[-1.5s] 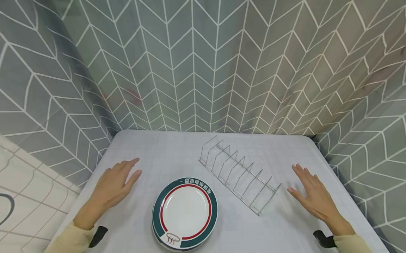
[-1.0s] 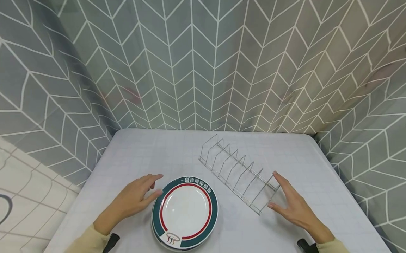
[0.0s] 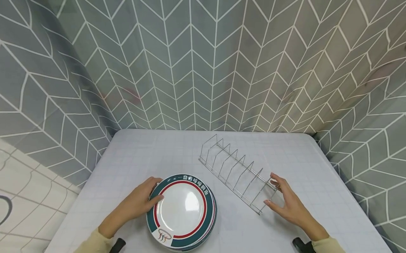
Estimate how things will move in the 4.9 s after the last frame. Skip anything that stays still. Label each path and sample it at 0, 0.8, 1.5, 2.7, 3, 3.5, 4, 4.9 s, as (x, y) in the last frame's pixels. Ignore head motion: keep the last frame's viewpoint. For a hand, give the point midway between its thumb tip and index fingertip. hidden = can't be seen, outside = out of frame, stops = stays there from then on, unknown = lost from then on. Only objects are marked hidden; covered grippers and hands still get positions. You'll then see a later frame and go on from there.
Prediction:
white plate with wide teal rim and red ring: (181, 209) (170, 192) (190, 131) (213, 139) stops
left hand: (161, 191) (151, 175) (172, 124) (205, 129) (206, 128) (206, 127) (202, 129) (167, 199)

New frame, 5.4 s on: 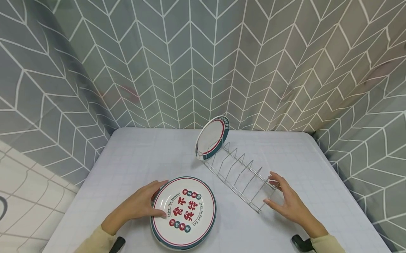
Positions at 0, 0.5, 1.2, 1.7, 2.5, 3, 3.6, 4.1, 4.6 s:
white plate with red Chinese characters: (184, 211) (179, 201) (177, 196) (177, 176) (219, 128) (221, 135) (219, 141) stops
left hand: (165, 200) (159, 189) (159, 179) (154, 161) (213, 120) (219, 127) (215, 132) (211, 133) (212, 133)

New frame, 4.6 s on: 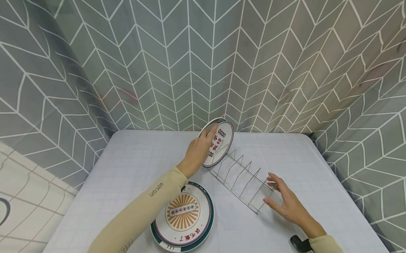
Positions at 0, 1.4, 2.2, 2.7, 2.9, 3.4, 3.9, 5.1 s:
small plate with orange sunburst pattern: (183, 211) (183, 211) (182, 209) (174, 202) (171, 202) (174, 202) (177, 190) (229, 138)
left hand: (210, 134) (165, 200) (163, 199) (157, 186) (158, 182) (164, 187) (164, 178) (226, 128)

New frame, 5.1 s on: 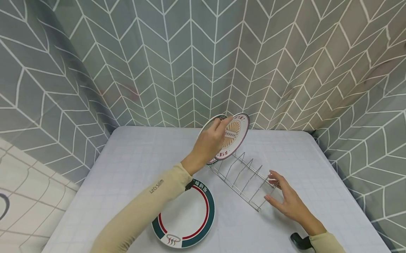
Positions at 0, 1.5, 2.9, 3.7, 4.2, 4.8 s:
small plate with orange sunburst pattern: (231, 135) (235, 133) (225, 149) (224, 144) stops
white plate with wide teal rim and red ring: (185, 214) (185, 214) (185, 214) (185, 214) (181, 211) (174, 203)
left hand: (228, 125) (230, 125) (223, 139) (167, 188) (164, 200) (156, 188)

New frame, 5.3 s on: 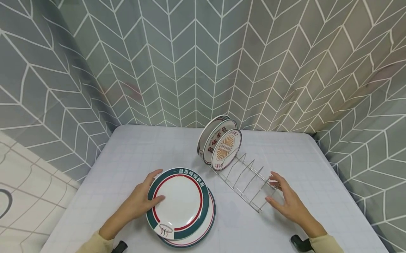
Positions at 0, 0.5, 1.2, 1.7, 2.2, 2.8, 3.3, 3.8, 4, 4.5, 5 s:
white plate with wide teal rim and red ring: (178, 202) (189, 168) (239, 141) (242, 150) (239, 152) stops
white plate with red Chinese characters: (199, 232) (199, 232) (199, 232) (199, 232) (199, 232) (199, 232) (199, 232) (199, 232) (199, 232) (189, 213) (187, 212)
left hand: (161, 186) (169, 154) (233, 130) (238, 142) (231, 146) (228, 148) (227, 151) (166, 185) (159, 197) (164, 201) (163, 201)

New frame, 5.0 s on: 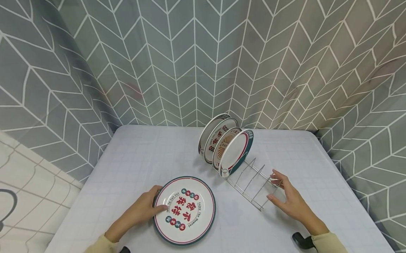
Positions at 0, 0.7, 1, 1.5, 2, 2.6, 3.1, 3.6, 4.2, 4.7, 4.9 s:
white plate with red Chinese characters: (184, 209) (178, 200) (178, 199) (180, 189) (203, 157) (248, 146) (253, 155) (248, 158) stops
left hand: (164, 200) (157, 185) (159, 184) (158, 174) (180, 145) (242, 136) (252, 146) (242, 150) (243, 151) (243, 151) (234, 154)

